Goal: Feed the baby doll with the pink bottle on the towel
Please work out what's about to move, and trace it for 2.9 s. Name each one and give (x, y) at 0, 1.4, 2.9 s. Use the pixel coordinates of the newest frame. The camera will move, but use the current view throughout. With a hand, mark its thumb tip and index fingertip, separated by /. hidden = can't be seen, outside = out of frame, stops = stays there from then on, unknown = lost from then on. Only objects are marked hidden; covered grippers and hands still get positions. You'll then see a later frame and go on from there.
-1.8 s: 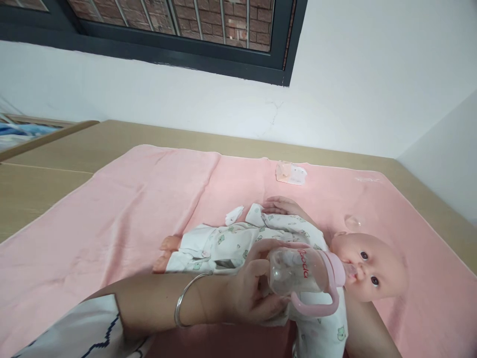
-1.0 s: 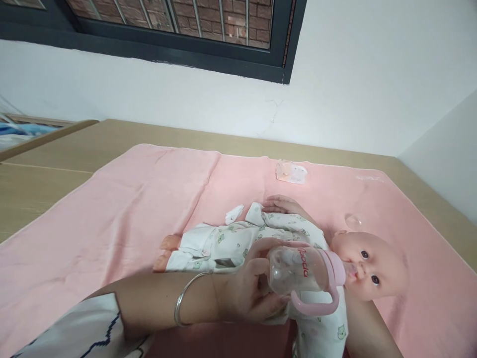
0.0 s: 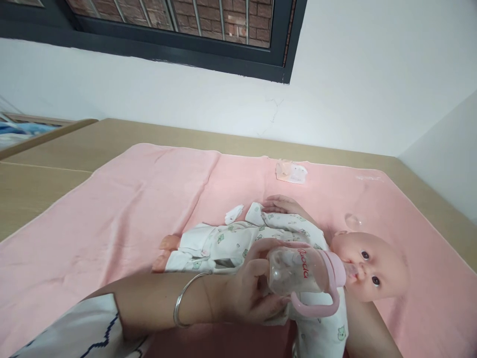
right hand: (271, 201)/(266, 200) (271, 200)/(267, 200) (318, 271)/(320, 269)

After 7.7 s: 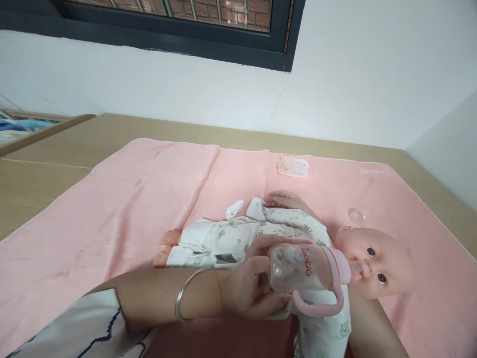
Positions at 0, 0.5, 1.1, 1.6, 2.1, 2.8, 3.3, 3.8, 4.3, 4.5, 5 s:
left hand: (287, 308)/(286, 275) (286, 309)/(286, 273) (287, 309)/(286, 275) (287, 308)/(285, 275) (288, 311)/(284, 275) (290, 313)/(283, 273) (292, 308)/(280, 265) (286, 314)/(279, 268) (286, 312)/(278, 267) (283, 307)/(279, 268) (285, 304)/(286, 276)
right hand: (315, 255)/(311, 258) (316, 259)/(310, 260) (316, 258)/(306, 256) (317, 257)/(312, 255) (315, 261)/(304, 246) (316, 258)/(307, 251) (321, 262)/(311, 255) (322, 264)/(309, 260) (322, 263)/(313, 255) (322, 263)/(311, 255) (322, 264)/(310, 252)

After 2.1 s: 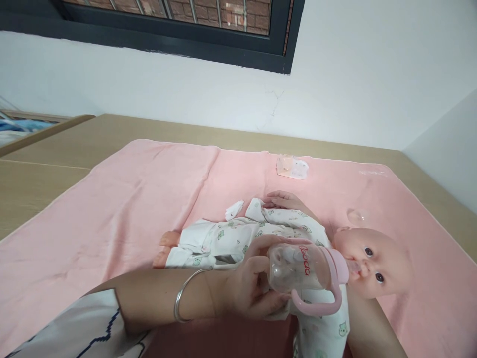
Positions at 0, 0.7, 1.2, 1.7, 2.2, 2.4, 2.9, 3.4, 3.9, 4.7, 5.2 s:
left hand: (287, 311)/(284, 274) (290, 312)/(283, 272) (291, 308)/(280, 265) (286, 313)/(279, 268) (285, 311)/(278, 266) (283, 306)/(279, 267) (285, 304)/(286, 276) (285, 307)/(282, 269) (284, 303)/(284, 276) (286, 305)/(282, 270) (287, 300)/(274, 258)
right hand: (315, 261)/(303, 247) (315, 258)/(307, 252) (321, 262)/(311, 255) (321, 264)/(309, 260) (322, 264)/(313, 255) (322, 263)/(311, 255) (322, 264)/(309, 253) (322, 265)/(311, 257) (323, 265)/(311, 257) (322, 264)/(314, 265) (324, 268)/(317, 263)

